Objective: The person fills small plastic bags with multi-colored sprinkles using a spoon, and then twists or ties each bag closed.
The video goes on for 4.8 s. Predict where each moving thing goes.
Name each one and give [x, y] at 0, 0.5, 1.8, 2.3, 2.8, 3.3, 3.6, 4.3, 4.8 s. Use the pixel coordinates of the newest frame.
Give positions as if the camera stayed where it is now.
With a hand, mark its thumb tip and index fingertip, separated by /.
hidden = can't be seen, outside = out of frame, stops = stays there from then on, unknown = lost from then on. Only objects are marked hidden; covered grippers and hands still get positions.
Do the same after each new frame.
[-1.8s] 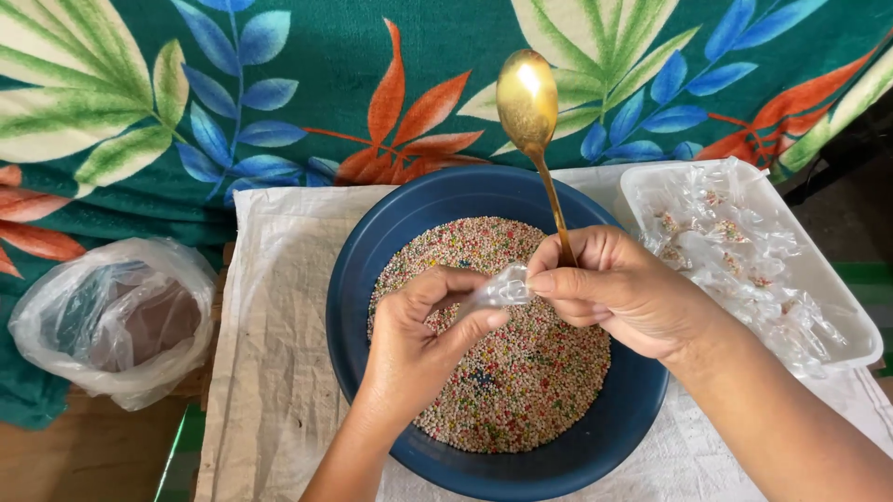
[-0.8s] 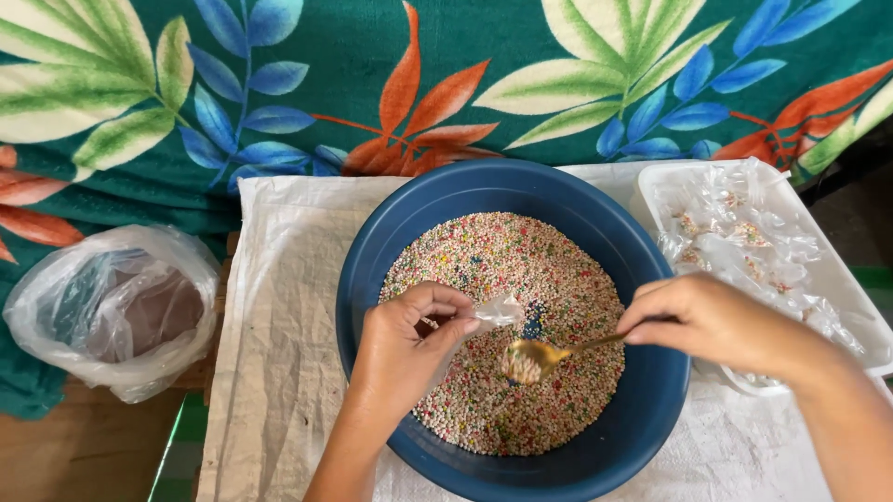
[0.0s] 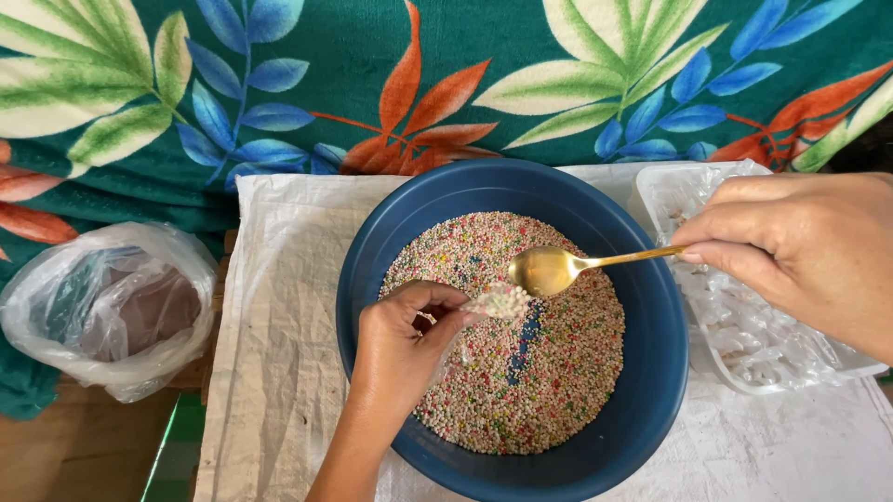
long gold spoon: [614, 259] [577, 308] [550, 335] [607, 294] [605, 308] [521, 338] [548, 322] [617, 304] [555, 400]
small narrow clear plastic bag: [486, 307] [464, 317] [455, 343] [450, 338] [450, 340] [445, 340] [450, 344] [450, 346] [445, 341]
left hand: [478, 315]/[468, 304] [465, 314]/[466, 303] [462, 312]/[459, 298] [469, 312]/[458, 300] [471, 311]/[453, 297] [463, 306]/[458, 291] [468, 310]/[460, 293] [475, 312]/[465, 304] [459, 302]/[449, 288]
right hand: [688, 246]/[673, 238] [637, 349]/[612, 314] [613, 333]/[582, 328] [724, 340]/[679, 313] [703, 363]/[670, 354] [558, 345]/[532, 341] [635, 338]/[599, 322] [726, 347]/[686, 315] [616, 407]/[584, 411]

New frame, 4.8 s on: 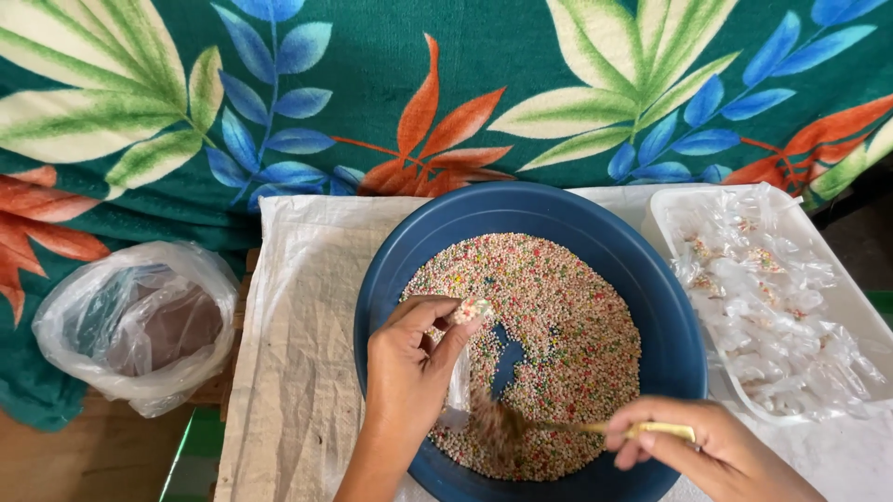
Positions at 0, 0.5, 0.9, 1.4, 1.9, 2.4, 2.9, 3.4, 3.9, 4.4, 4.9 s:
long gold spoon: [575, 428] [641, 400] [642, 344] [549, 366] stops
small narrow clear plastic bag: [462, 363] [462, 376] [461, 386] [458, 381] [468, 381] [478, 373] [571, 242] [544, 269] [562, 293] [586, 293] [525, 320]
left hand: [476, 324]/[466, 310] [484, 336]/[480, 315] [490, 334]/[484, 323] [486, 333]/[483, 324] [493, 338]/[483, 320] [498, 339]/[491, 326] [504, 353]/[507, 338] [460, 313]/[460, 299] [472, 321]/[471, 308] [470, 318]/[467, 303] [473, 321]/[474, 308]
right hand: [635, 435]/[601, 438] [755, 413]/[707, 397] [751, 390]/[702, 365] [621, 360]/[608, 322] [489, 317]/[493, 316] [490, 320]/[494, 322] [652, 142]/[651, 139] [583, 233]/[581, 232] [599, 208]/[601, 218] [648, 216]/[648, 214] [562, 290]/[552, 292]

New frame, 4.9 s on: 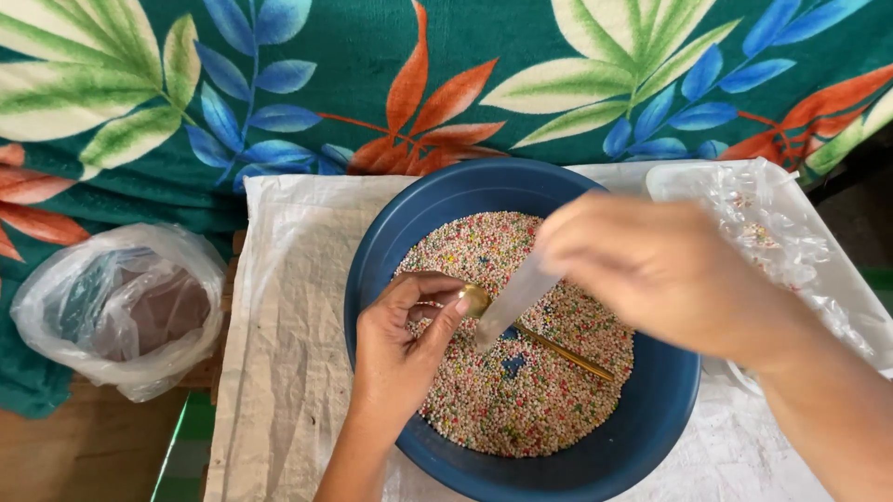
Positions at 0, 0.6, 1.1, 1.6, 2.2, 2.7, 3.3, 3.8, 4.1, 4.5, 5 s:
small narrow clear plastic bag: [516, 297] [538, 276] [530, 281] [509, 305] [544, 273] [546, 280] [489, 327] [512, 325] [485, 327] [527, 292] [518, 287]
left hand: [464, 301]/[466, 288] [467, 301]/[465, 288] [469, 302]/[467, 289] [469, 304]/[467, 291] [470, 303]/[469, 291] [472, 302]/[470, 291] [468, 306]/[467, 292] [472, 305]/[473, 294] [470, 307]/[469, 293] [462, 299]/[470, 286] [506, 311]/[508, 340]
right hand: [555, 265]/[544, 268] [586, 211]/[585, 208] [577, 236]/[570, 237] [551, 272]/[540, 271] [608, 210]/[608, 205] [599, 207]/[599, 207] [514, 306]/[513, 297] [530, 283]/[526, 296] [512, 319]/[520, 319] [565, 250]/[562, 246] [552, 226]/[555, 235]

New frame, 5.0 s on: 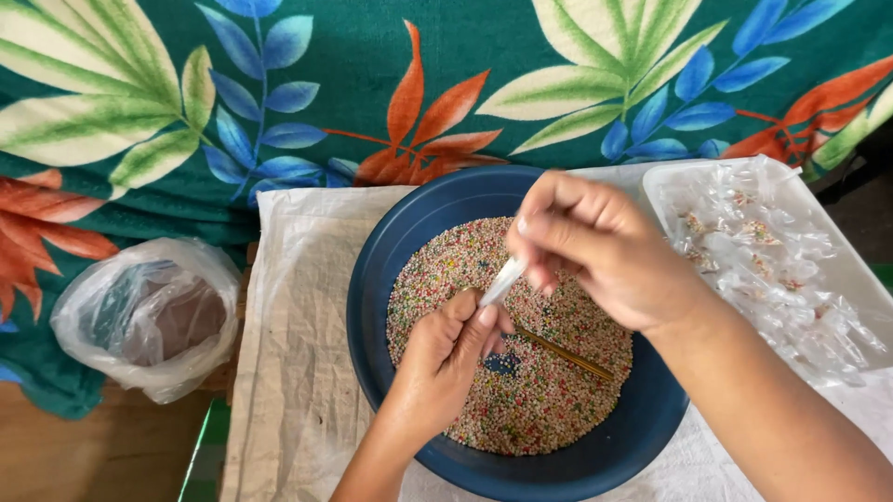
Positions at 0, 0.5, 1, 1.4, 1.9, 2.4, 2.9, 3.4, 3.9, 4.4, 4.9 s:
small narrow clear plastic bag: [500, 286] [558, 263] [490, 350] [490, 336] [508, 292] [491, 273] [496, 300] [479, 314] [503, 316] [503, 330] [517, 336]
left hand: [492, 310]/[494, 337] [496, 349]/[500, 384] [445, 357]/[433, 393] [493, 291]/[502, 290] [499, 312]/[497, 308] [478, 308]/[477, 307] [511, 324]/[515, 329] [481, 311]/[480, 318] [520, 345]/[505, 323] [521, 349]/[508, 288] [520, 345]/[519, 337]
right hand: [525, 227]/[528, 235] [651, 128]/[664, 124] [544, 350]/[555, 359] [501, 390]/[495, 421] [525, 280]/[523, 306] [488, 339]/[493, 330] [514, 314]/[515, 308] [503, 324]/[501, 323] [525, 318]/[522, 304] [516, 319]/[502, 313] [537, 316]/[531, 309]

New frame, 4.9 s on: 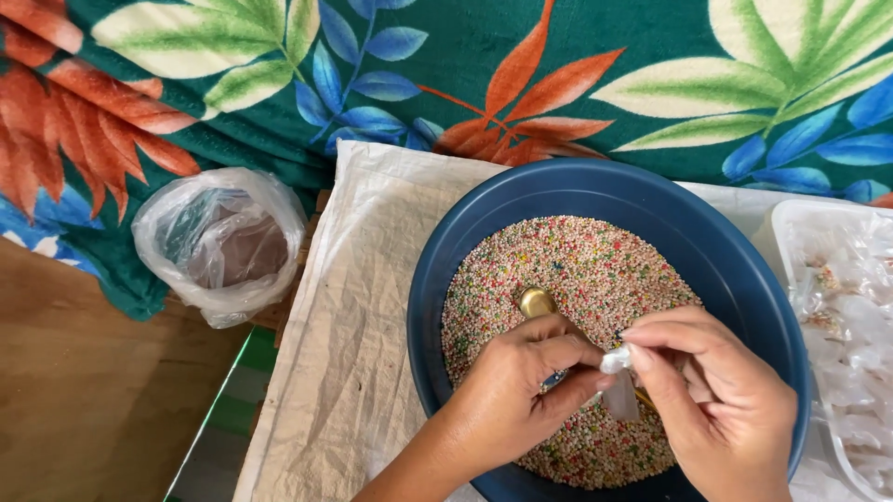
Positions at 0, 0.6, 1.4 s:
long gold spoon: [541, 307] [541, 307] [637, 350]
small narrow clear plastic bag: [618, 372] [801, 352] outside
right hand: [637, 351]/[632, 341] [842, 349]/[870, 338] [634, 431]/[626, 427]

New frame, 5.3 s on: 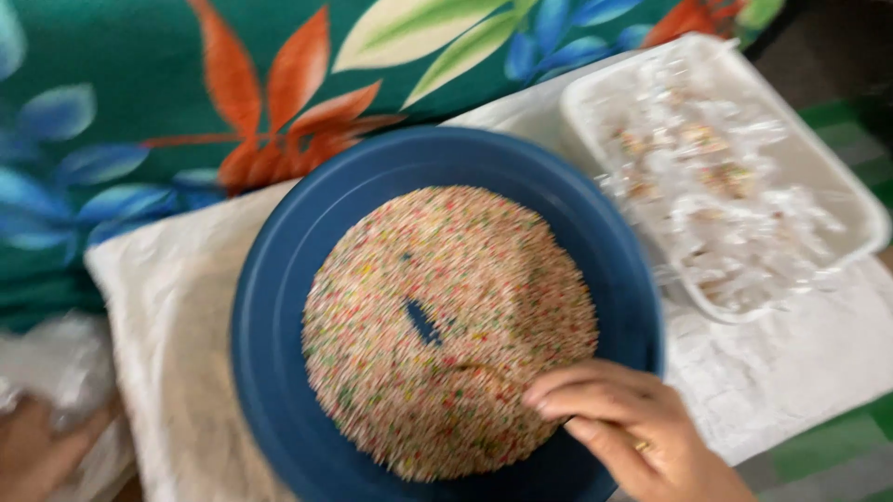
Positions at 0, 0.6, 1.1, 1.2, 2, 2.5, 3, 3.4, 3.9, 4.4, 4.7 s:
long gold spoon: [516, 383] [538, 394] [531, 386] [528, 385] [624, 329] [619, 350] [586, 358] [564, 321] [601, 198] [611, 129] outside
small narrow clear plastic bag: hidden hidden outside outside [486, 327] [407, 350] [347, 473] [398, 465] [414, 475] [394, 452] [375, 401]
large translucent plastic bag: [59, 390] [31, 421] [27, 421] [22, 426] outside stops
left hand: [111, 394]/[58, 425] outside outside outside [440, 389]/[431, 341] [212, 405]/[207, 405] [353, 365]/[320, 346] [416, 370]/[381, 321] [444, 385]/[410, 305] [436, 313]/[398, 239] [405, 239]/[346, 156]
right hand: [575, 418]/[540, 408] [587, 413]/[553, 404] [587, 408]/[553, 401] [586, 406]/[552, 400] [544, 321]/[546, 321] [572, 348]/[572, 360] [605, 318]/[573, 319] [611, 261]/[583, 254] [721, 82]/[684, 82] outside unknown

